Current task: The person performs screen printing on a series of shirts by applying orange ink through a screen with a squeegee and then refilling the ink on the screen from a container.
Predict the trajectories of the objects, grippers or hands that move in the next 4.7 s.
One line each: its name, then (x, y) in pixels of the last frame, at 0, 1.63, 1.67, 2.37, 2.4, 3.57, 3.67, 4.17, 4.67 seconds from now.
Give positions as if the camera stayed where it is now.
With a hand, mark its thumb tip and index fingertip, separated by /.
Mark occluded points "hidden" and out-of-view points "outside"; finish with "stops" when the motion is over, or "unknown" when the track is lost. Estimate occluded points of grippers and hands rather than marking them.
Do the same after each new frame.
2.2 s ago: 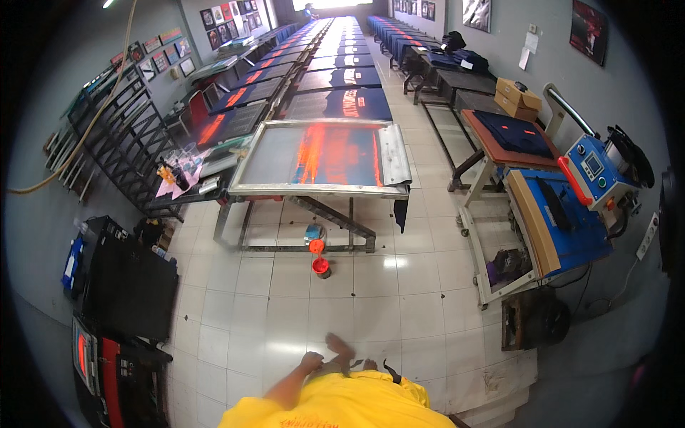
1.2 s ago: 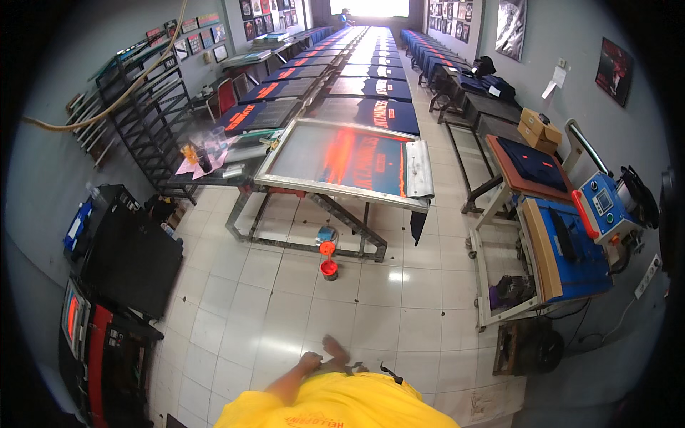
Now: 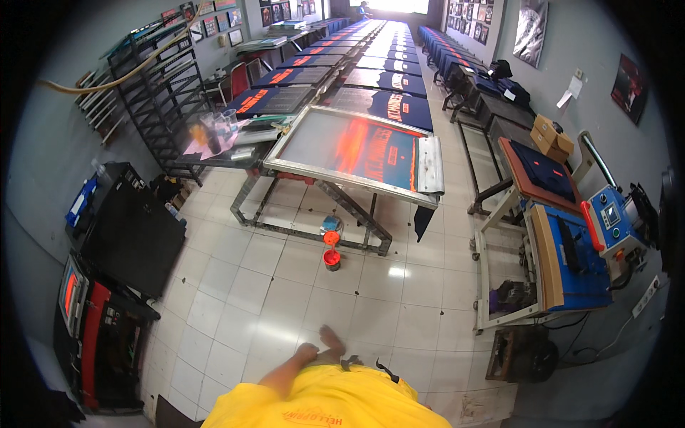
black tub of orange ink: (332, 260) (332, 260) (332, 260) (332, 260) (332, 260) (332, 260) (332, 260) (313, 266) (289, 240)
pink ink spatula: hidden hidden hidden (303, 230) (303, 230) (320, 245) (319, 244) (293, 234) (274, 162)
left hand: (317, 353)/(317, 354) (299, 331)/(301, 335) (299, 328)/(301, 332) (284, 282)/(281, 280) (285, 281)/(281, 279) (324, 259)/(315, 251) (324, 260)/(315, 252) (306, 260)/(296, 252) (291, 220)/(282, 210)
right hand: (406, 411)/(404, 405) (407, 384)/(407, 390) (403, 382)/(404, 387) (341, 281)/(346, 282) (339, 281)/(345, 281) (356, 270)/(357, 267) (354, 267)/(356, 265) (344, 267)/(346, 262) (333, 252)/(337, 252)

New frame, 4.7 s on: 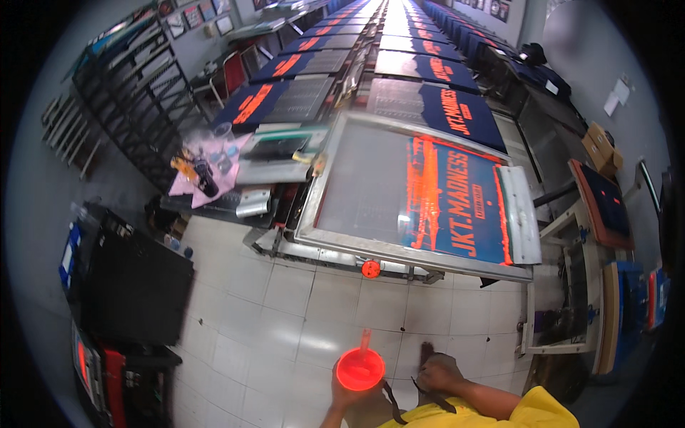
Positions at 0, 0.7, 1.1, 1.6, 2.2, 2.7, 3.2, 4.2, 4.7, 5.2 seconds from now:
black tub of orange ink: (361, 370) (492, 301) (517, 242) (506, 201) (506, 194) (519, 201) (523, 189) (503, 169) (485, 151) (487, 127)
pink ink spatula: (364, 347) (572, 256) (574, 195) (552, 166) (567, 168) (562, 166) (580, 172) (562, 152) (524, 134) (497, 133)
left hand: (380, 380)/(358, 358) (535, 314)/(525, 289) (557, 256)/(547, 222) (537, 212)/(529, 166) (537, 209)/(528, 164) (543, 211)/(543, 167) (541, 197)/(549, 154) (532, 183)/(520, 150) (520, 165)/(498, 147) (524, 132)/(500, 120)
right hand: (421, 375)/(424, 369) (572, 311)/(567, 308) (599, 234)/(595, 229) (568, 162)/(568, 148) (583, 162)/(585, 157) (568, 171)/(567, 172) (573, 181)/(573, 190) (557, 170)/(562, 180) (529, 148)/(534, 156) (507, 146)/(507, 153)

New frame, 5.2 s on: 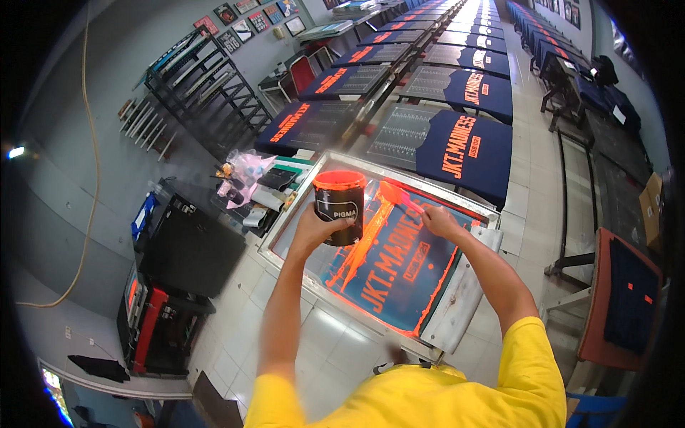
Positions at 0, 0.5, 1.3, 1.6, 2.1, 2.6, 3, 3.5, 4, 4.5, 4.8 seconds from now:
black tub of orange ink: (339, 207) (318, 219) (301, 236) (303, 239) (306, 237) (307, 240) (315, 232) (338, 228) (352, 235) (350, 232) (350, 226)
pink ink spatula: (405, 200) (381, 241) (364, 282) (381, 255) (408, 208) (404, 219) (385, 226) (382, 228) (383, 237) (380, 257) (372, 252)
left hand: (349, 223)/(334, 205) (329, 233)/(315, 214) (312, 253)/(297, 231) (314, 255)/(300, 233) (318, 253)/(300, 232) (317, 257)/(299, 236) (325, 255)/(301, 231) (339, 251)/(317, 218) (345, 252)/(329, 216) (344, 249)/(327, 214) (350, 246)/(324, 213)
right hand: (422, 214)/(426, 221) (400, 256)/(407, 256) (398, 279)/(387, 267) (413, 245)/(403, 236) (436, 208)/(434, 201) (420, 243)/(421, 240) (416, 251)/(418, 250) (427, 244)/(434, 247) (417, 244)/(423, 249) (400, 267)/(405, 281) (397, 270)/(400, 284)

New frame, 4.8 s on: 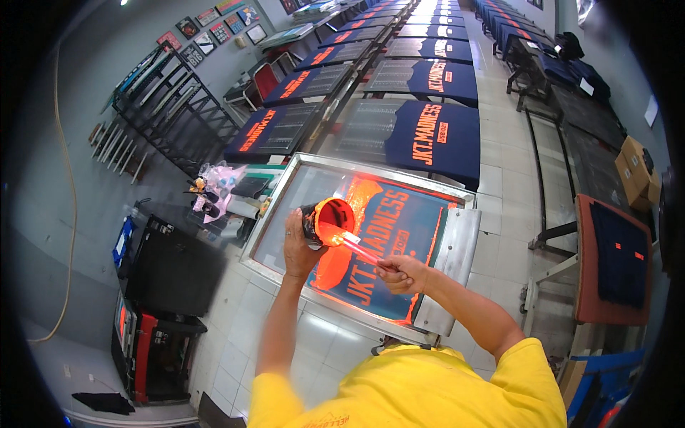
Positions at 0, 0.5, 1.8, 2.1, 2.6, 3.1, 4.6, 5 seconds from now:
black tub of orange ink: (327, 223) (327, 225) (295, 223) (290, 228) (285, 235) (295, 233) (306, 242) (285, 257)
pink ink spatula: (352, 245) (373, 224) (358, 243) (346, 267) (366, 239) (420, 224) (421, 289) (413, 299)
left hand: (330, 242)/(300, 212) (336, 250)/(308, 223) (306, 239)/(289, 222) (304, 245)/(280, 228) (301, 252)/(273, 235) (309, 252)/(283, 234) (326, 261)/(300, 243) (309, 275)/(285, 259)
right hand: (380, 260)/(385, 273) (400, 242)/(402, 257) (382, 263)/(383, 262) (379, 284)/(380, 282) (396, 251)/(402, 254) (447, 246)/(449, 249) (451, 294)/(457, 302) (443, 303)/(450, 314)

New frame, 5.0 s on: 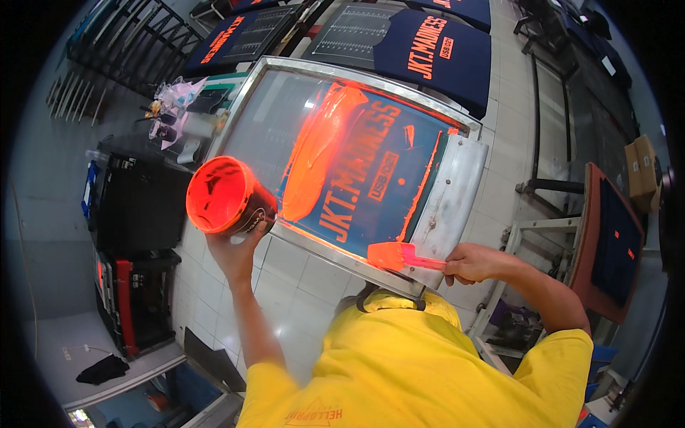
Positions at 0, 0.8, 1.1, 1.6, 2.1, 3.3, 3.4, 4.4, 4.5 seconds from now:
black tub of orange ink: (229, 199) (202, 227) (193, 231) (191, 229) (186, 232) (184, 233) (185, 231) (196, 214) (198, 213)
pink ink spatula: (408, 258) (359, 256) (334, 243) (308, 227) (313, 208) (314, 222) (325, 218) (421, 178) (425, 184)
left hand: (264, 223)/(229, 201) (235, 246)/(202, 229) (225, 248)/(192, 232) (223, 247)/(187, 231) (218, 254)/(177, 234) (215, 254)/(176, 235) (216, 254)/(177, 234) (230, 240)/(190, 215) (231, 239)/(189, 214)
right hand: (446, 271)/(453, 285) (396, 273)/(405, 289) (369, 259)/(378, 275) (339, 242)/(343, 258) (342, 220)/(347, 239) (357, 258)/(365, 255) (367, 255)/(375, 252) (456, 217)/(459, 217) (464, 218)/(471, 220)

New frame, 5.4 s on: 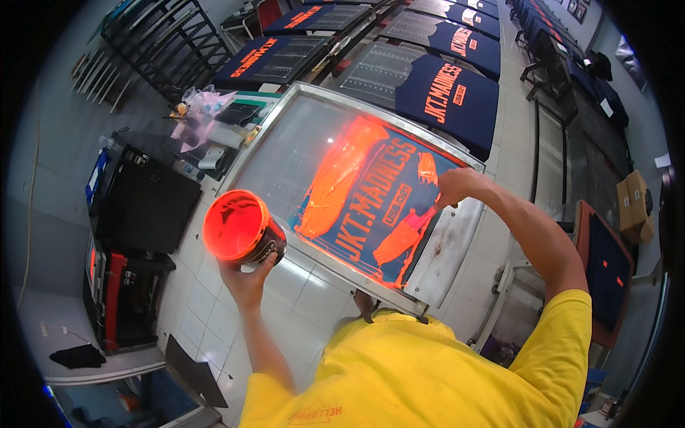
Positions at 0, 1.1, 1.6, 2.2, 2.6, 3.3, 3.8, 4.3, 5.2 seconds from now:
black tub of orange ink: (243, 230) (404, 211) (256, 316) (277, 305) (302, 274) (309, 242) (309, 242) (309, 242) hidden
pink ink spatula: (413, 224) (448, 218) (247, 293) (263, 287) (292, 263) (299, 239) (299, 239) hidden hidden
left hand: (274, 254)/(235, 231) (427, 271)/(395, 218) (279, 342)/(246, 329) (262, 311)/(248, 307) (286, 280)/(275, 276) (289, 279)/(280, 278) (271, 333)/(271, 332) (311, 330)/(311, 329) (371, 303)/(372, 298)
right hand: (438, 209)/(458, 207) (504, 192)/(492, 212) (399, 329)/(392, 321) (296, 347)/(302, 346) (307, 336)/(311, 337) (312, 327)/(315, 328) (272, 338)/(276, 336) (342, 371)/(336, 363) (522, 178)/(514, 179)

